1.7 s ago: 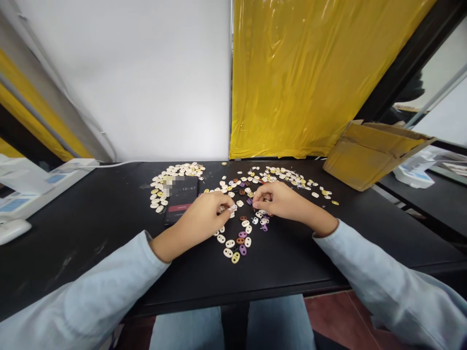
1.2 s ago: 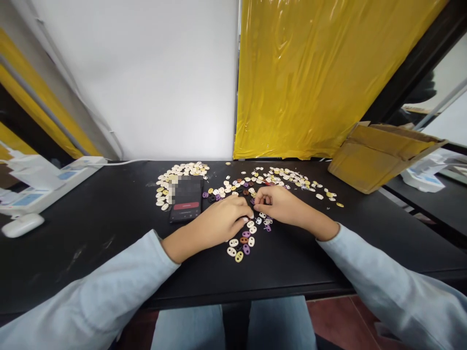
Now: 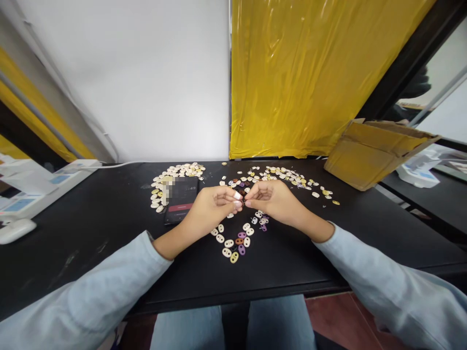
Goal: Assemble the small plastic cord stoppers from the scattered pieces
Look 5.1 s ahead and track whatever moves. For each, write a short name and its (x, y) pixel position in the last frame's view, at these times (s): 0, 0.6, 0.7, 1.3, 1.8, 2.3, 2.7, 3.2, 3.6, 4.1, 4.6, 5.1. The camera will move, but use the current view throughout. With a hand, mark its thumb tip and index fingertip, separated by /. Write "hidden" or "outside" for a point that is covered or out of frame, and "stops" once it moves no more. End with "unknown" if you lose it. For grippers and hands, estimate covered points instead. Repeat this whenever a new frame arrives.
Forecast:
small white stopper insert: hidden hidden hidden hidden (255, 217) (249, 202) (250, 192) (253, 194) (252, 195) stops
left hand: (243, 205)/(240, 201) (244, 209)/(241, 207) (244, 209)/(241, 207) (223, 223)/(224, 221) (229, 229)/(229, 230) (234, 222)/(235, 226) (234, 228)/(233, 231) (207, 191)/(213, 188) (212, 195)/(219, 194) (228, 192)/(235, 183) (230, 192)/(238, 191) (230, 190)/(239, 190)
right hand: (243, 206)/(247, 202) (242, 212)/(246, 207) (242, 212)/(245, 209) (249, 207)/(246, 208) (253, 223)/(250, 221) (251, 206)/(250, 207) (255, 194)/(249, 195) (254, 194)/(249, 195) (253, 195)/(248, 196) stops

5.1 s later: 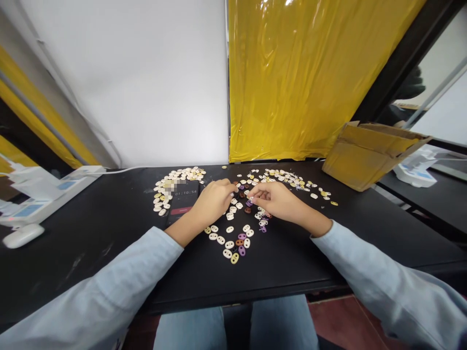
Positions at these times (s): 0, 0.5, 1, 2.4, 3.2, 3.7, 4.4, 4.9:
purple and white cord stopper: hidden (245, 198) (245, 198) (251, 216) stops
left hand: (231, 193)/(239, 192) (247, 198)/(245, 187) (247, 199)/(244, 190) (238, 219)/(246, 223) (235, 211)/(242, 216) (230, 210)/(230, 218) (228, 231)/(230, 232) (231, 221)/(237, 225)
right hand: (252, 201)/(249, 201) (247, 200)/(249, 199) (248, 201)/(250, 200) (262, 209)/(257, 208) (264, 191)/(262, 190) (265, 193)/(264, 194) (259, 200)/(258, 196) (260, 209)/(260, 210)

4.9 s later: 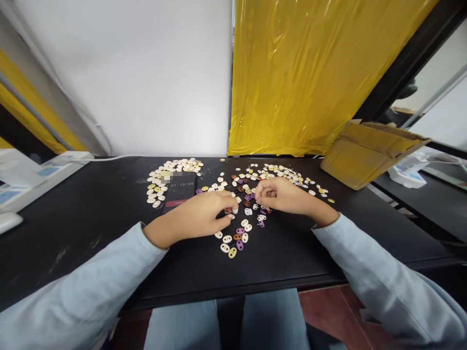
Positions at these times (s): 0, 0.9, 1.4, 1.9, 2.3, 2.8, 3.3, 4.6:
cream oval stopper shell: (218, 234) (218, 234) (218, 234) (218, 234) (219, 233) (235, 204) (245, 205) (243, 199)
left hand: (228, 215)/(234, 219) (225, 217)/(230, 222) (229, 222)/(233, 224) (230, 217)/(235, 221) (216, 233)/(227, 235) (237, 211)/(241, 207) (247, 210)/(245, 202) (245, 202)/(240, 196)
right hand: (258, 204)/(258, 205) (256, 209)/(256, 209) (261, 223)/(260, 218) (261, 217)/(265, 215) (255, 209)/(253, 208) (248, 206)/(246, 201) (246, 215)/(252, 198) (256, 202)/(261, 192)

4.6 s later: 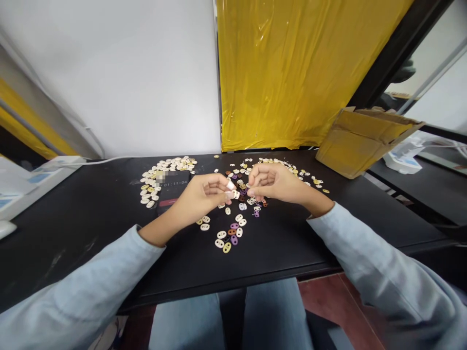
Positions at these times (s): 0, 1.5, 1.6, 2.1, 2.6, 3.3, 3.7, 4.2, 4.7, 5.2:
cream oval stopper shell: (235, 194) (227, 190) (221, 190) hidden hidden hidden hidden hidden hidden hidden
white oval stopper shell: (228, 211) (228, 211) (228, 211) (228, 211) (230, 215) (236, 202) (234, 197) (233, 195) (235, 196) (226, 201)
left hand: (237, 197)/(232, 192) (232, 190)/(228, 190) (224, 190)/(223, 192) (221, 199)/(228, 198) (229, 215)/(236, 220) (236, 205)/(237, 208) (236, 200)/(236, 203) (237, 197)/(236, 198) (238, 197)/(236, 200) (226, 203)/(230, 200)
right hand: (248, 197)/(253, 187) (250, 176)/(256, 181) (254, 176)/(261, 180) (262, 196)/(256, 196) (261, 196)/(262, 194) (240, 201)/(241, 196) (237, 200)/(238, 197) (237, 198)/(239, 195) (237, 200)/(241, 195) (251, 199)/(250, 196)

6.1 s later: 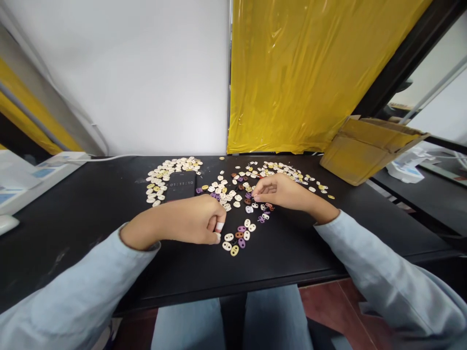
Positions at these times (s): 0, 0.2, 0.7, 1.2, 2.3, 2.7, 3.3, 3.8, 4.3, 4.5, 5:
cream oval stopper shell: (218, 236) (223, 229) (239, 195) (238, 193) (239, 194) (240, 195) (240, 195) (226, 198) hidden hidden hidden
yellow oval stopper shell: (206, 224) (206, 224) (206, 224) hidden hidden hidden hidden hidden (205, 224) (214, 226) (225, 224)
left hand: (213, 237)/(216, 238) (222, 228)/(224, 230) (243, 197)/(240, 195) (243, 196)/(238, 193) (242, 196)/(239, 192) (245, 197)/(241, 194) (242, 194)/(240, 194) (229, 197)/(230, 197) (204, 223)/(204, 224) (214, 228)/(212, 227) (223, 226)/(228, 227)
right hand: (253, 200)/(253, 200) (252, 200)/(247, 199) (242, 198)/(245, 193) (241, 198)/(246, 194) (240, 197)/(242, 194) (242, 198)/(245, 194) (245, 195)/(248, 197) (253, 207)/(254, 203) (257, 199)/(260, 199) (256, 196)/(258, 196) (251, 197)/(247, 195)

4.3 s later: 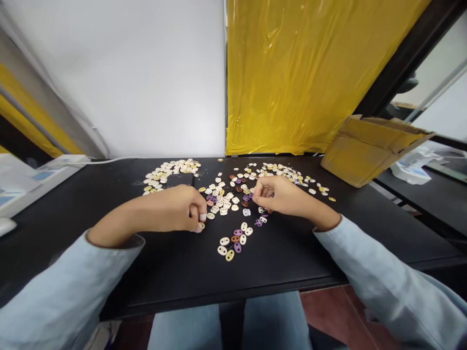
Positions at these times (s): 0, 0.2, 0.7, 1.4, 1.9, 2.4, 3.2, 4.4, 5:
yellow oval stopper shell: (201, 227) (210, 229) (221, 227) (234, 199) (240, 197) (239, 199) (227, 203) hidden hidden
left hand: (200, 226)/(200, 227) (210, 232)/(208, 231) (219, 229)/(224, 230) (238, 204)/(237, 200) (243, 201)/(238, 198) (243, 201)/(239, 198) (226, 204)/(230, 207) (251, 226)/(264, 229) (253, 222)/(260, 225)
right hand: (255, 201)/(258, 201) (253, 198)/(255, 198) (248, 199)/(244, 197) (245, 200)/(242, 194) (240, 197)/(242, 194) (239, 202)/(244, 199) (258, 206)/(258, 206) (256, 190)/(252, 193) (257, 195)/(254, 199)

